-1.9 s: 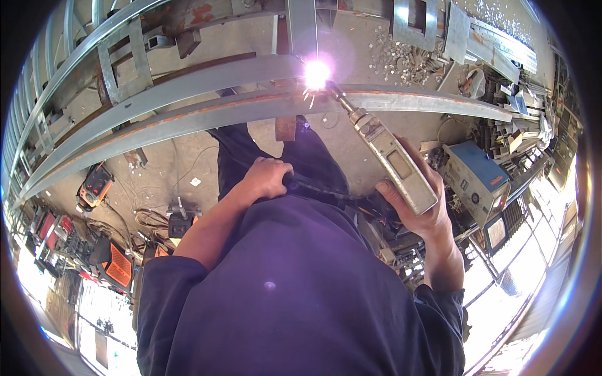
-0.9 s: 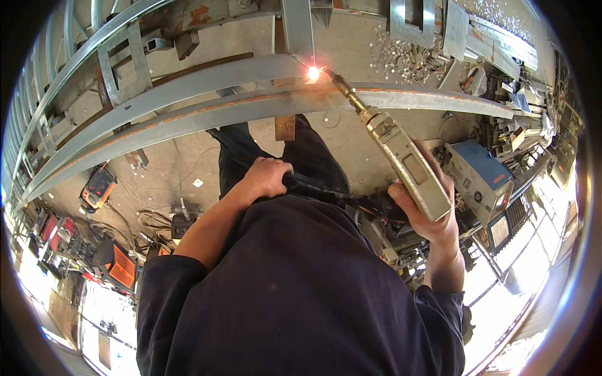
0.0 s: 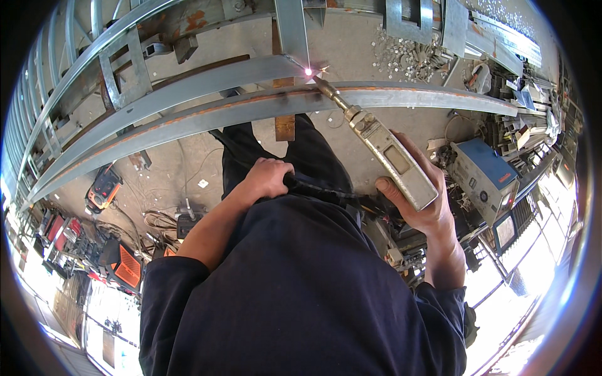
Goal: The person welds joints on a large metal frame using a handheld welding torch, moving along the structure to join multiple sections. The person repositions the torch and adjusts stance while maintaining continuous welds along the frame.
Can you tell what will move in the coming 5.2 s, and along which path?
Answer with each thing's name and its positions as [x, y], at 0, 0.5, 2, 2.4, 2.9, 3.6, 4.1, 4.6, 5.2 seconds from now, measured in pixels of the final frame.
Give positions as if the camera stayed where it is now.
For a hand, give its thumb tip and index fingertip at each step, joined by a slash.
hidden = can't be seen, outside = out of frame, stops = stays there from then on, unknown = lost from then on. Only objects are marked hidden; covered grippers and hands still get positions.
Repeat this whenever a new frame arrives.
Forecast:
silver welding torch with red-taped handle: [391, 160] [392, 159] [489, 125] [527, 102] [295, 239] [102, 314] [101, 300] [104, 287] [106, 306]
black sleeved torch cable: [320, 190] [320, 190] [307, 160] [308, 151] [243, 254] [185, 288] [131, 276] [98, 265] [77, 243]
left hand: [283, 188]/[289, 175] [282, 188]/[289, 175] [260, 168]/[260, 154] [257, 177]/[246, 161] outside outside [125, 286]/[117, 261] [100, 282]/[95, 274] [99, 296]/[93, 293]
right hand: [377, 185]/[393, 135] [376, 183]/[393, 135] [469, 163]/[464, 114] [507, 129]/[489, 83] [290, 251]/[277, 211] [114, 313]/[102, 295] [117, 303]/[91, 299] [111, 257]/[100, 242] [67, 183]/[68, 177]

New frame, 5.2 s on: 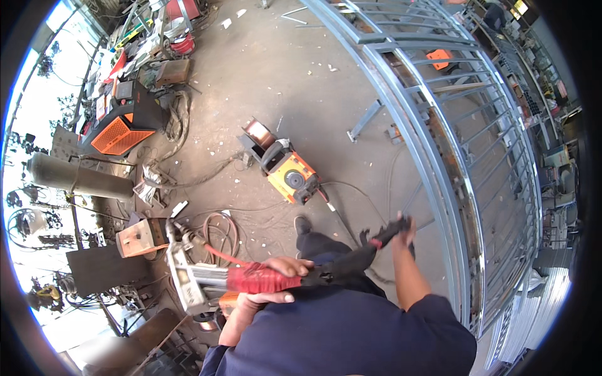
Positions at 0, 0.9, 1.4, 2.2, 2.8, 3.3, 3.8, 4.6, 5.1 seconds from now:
silver welding torch with red-taped handle: [196, 277] [95, 123] [97, 74] [135, 10] [139, 1] outside outside [127, 41] hidden
black sleeved torch cable: [376, 243] [211, 107] [197, 55] outside outside outside outside [177, 19] [188, 35]
left hand: [293, 302]/[290, 275] [103, 141]/[111, 130] [107, 80]/[111, 79] [148, 9]/[152, 7] outside outside outside [136, 36]/[138, 36] [138, 43]/[141, 45]
right hand: [404, 214]/[404, 215] [250, 108]/[254, 103] [231, 60]/[234, 57] [244, 7]/[244, 9] outside outside outside [215, 11]/[217, 14] [207, 12]/[212, 15]

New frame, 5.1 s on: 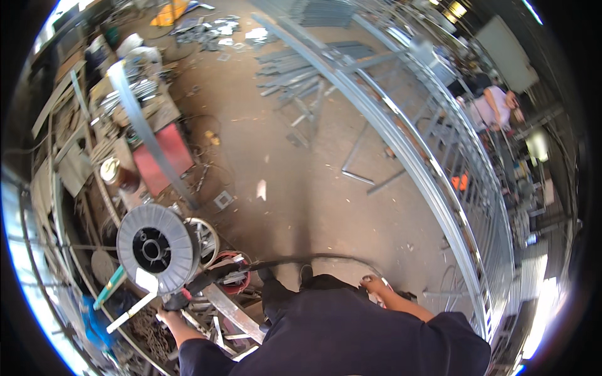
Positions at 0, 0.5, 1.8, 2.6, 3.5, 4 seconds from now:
black sleeved torch cable: [259, 264] [293, 250] stops
left hand: [157, 301]/[161, 298] [189, 274]/[188, 274] [365, 268]/[359, 265] [424, 217]/[419, 224] [393, 288]/[390, 286] [399, 314]/[395, 312]
right hand: [359, 282]/[361, 279] [355, 281]/[358, 278] [359, 285]/[356, 286] [347, 306]/[340, 305] [321, 330]/[315, 327] [343, 339]/[336, 334]

